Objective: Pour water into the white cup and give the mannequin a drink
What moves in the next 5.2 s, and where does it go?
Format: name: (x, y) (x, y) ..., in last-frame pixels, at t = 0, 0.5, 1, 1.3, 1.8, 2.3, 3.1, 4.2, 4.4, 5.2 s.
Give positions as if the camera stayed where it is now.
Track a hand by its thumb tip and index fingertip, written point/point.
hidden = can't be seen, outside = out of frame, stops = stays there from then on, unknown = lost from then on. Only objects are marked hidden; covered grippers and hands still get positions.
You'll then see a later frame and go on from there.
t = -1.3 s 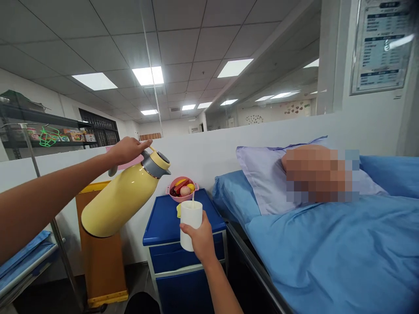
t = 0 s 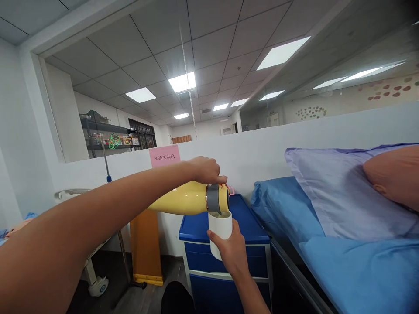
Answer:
white cup with straw: (221, 234) (222, 235) (224, 238) (222, 240) (221, 239) (229, 245) (233, 247) outside outside outside
yellow thermos jug: (187, 197) (195, 196) (198, 200) (197, 200) (196, 201) (188, 196) (193, 196) hidden hidden hidden
yellow cloth: (218, 211) (218, 211) (218, 211) (218, 211) (218, 211) (218, 211) (218, 211) (243, 217) (248, 218) outside
left hand: (228, 179)/(210, 180) (238, 189)/(220, 184) (240, 193)/(223, 187) (238, 193)/(222, 188) (236, 195)/(219, 190) (194, 160)/(188, 172) (183, 174)/(184, 185) unknown
right hand: (211, 228)/(220, 219) (213, 229)/(223, 220) (214, 232)/(224, 223) (213, 232)/(223, 224) (210, 233)/(221, 224) (222, 239)/(230, 235) (226, 242)/(234, 240) outside outside outside

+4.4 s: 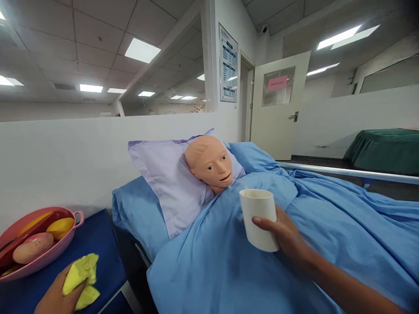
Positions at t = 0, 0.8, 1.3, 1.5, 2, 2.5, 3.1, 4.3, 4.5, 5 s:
white cup with straw: (260, 220) (252, 206) (248, 210) (247, 208) (252, 209) (252, 209) (253, 207) (254, 209) (253, 209) (248, 208)
yellow cloth: (83, 279) (208, 202) (213, 206) stops
left hand: (83, 273)/(78, 266) (206, 199)/(204, 191) (209, 200)/(207, 192) (209, 202)/(208, 195) stops
right hand: (248, 214)/(246, 208) (246, 202)/(237, 197) (242, 206)/(236, 200) (245, 206)/(236, 200) (250, 206)/(238, 201) (252, 206)/(239, 202) (254, 200)/(239, 200) (254, 205)/(240, 201) (253, 205)/(240, 202) (246, 208)/(235, 199)

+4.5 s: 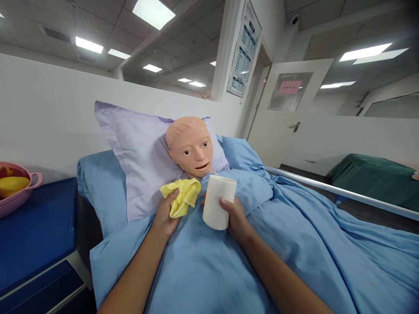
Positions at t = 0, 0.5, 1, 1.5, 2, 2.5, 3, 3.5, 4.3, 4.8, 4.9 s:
white cup with straw: (219, 202) (214, 200) (218, 199) (215, 200) (219, 196) (219, 199) (231, 202) (241, 197) (238, 197) stops
yellow cloth: (183, 195) (183, 195) (182, 195) (183, 196) (183, 196) (183, 197) (222, 169) (211, 172) (208, 174) (214, 165) (209, 169)
left hand: (180, 189)/(182, 183) (181, 189)/(183, 182) (180, 189)/(182, 183) (180, 189)/(183, 182) (181, 189)/(183, 184) (183, 190)/(183, 184) (219, 170)/(232, 159) (221, 184)/(227, 186) (222, 191)/(220, 195) (222, 179)/(228, 184) (221, 185)/(223, 189)
right hand: (219, 198)/(209, 193) (210, 199)/(205, 189) (217, 195)/(210, 188) (212, 197)/(206, 187) (215, 192)/(207, 185) (216, 196)/(210, 184) (227, 199)/(221, 181) (240, 192)/(232, 185) (237, 194)/(228, 186) stops

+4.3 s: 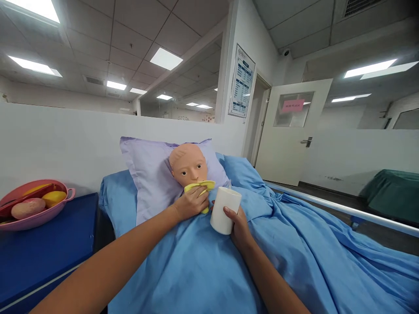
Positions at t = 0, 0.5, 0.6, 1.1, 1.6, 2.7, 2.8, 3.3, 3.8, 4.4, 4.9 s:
white cup with straw: (225, 210) (225, 211) (224, 212) (223, 212) (222, 212) (211, 219) stops
yellow cloth: (202, 190) (206, 183) (203, 186) (206, 191) (201, 193) (178, 217) stops
left hand: (213, 205)/(212, 208) (212, 194)/(217, 199) (212, 199)/(214, 203) (211, 198)/(213, 202) (206, 202)/(206, 202) (178, 227)/(186, 219) stops

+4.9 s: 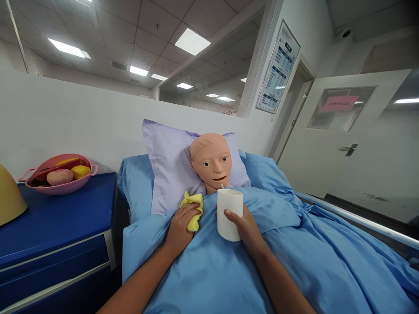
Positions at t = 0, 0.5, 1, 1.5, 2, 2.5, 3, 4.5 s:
white cup with straw: (230, 215) (229, 215) (228, 214) (229, 218) (233, 216) (245, 211) stops
yellow cloth: (194, 209) (194, 209) (194, 209) (193, 211) (192, 209) (193, 210) (202, 193) (228, 179)
left hand: (192, 219)/(202, 213) (192, 220)/(202, 213) (191, 220)/(202, 213) (193, 219)/(202, 213) (191, 220)/(201, 212) (196, 220)/(194, 200) (196, 198)/(200, 190) (232, 190)/(237, 186)
right hand: (223, 208)/(222, 200) (222, 209)/(221, 201) (222, 209)/(222, 201) (222, 209)/(222, 200) (228, 211)/(227, 201) (242, 203)/(240, 200) (241, 202)/(240, 198) (241, 201)/(242, 195)

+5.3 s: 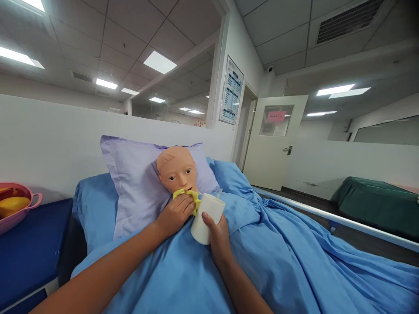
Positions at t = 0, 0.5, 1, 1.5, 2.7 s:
white cup with straw: (208, 219) (207, 219) (207, 220) (209, 218) (196, 229)
yellow cloth: (189, 197) (190, 191) (184, 199) (194, 183) (172, 214)
left hand: (193, 209)/(196, 204) (194, 199)/(201, 196) (192, 211)/(196, 206) (201, 195)/(204, 193) (168, 222)/(171, 210)
right hand: (202, 211)/(206, 202) (203, 211)/(207, 201) (202, 211)/(205, 203) (205, 209)/(207, 201) (190, 224)/(191, 214)

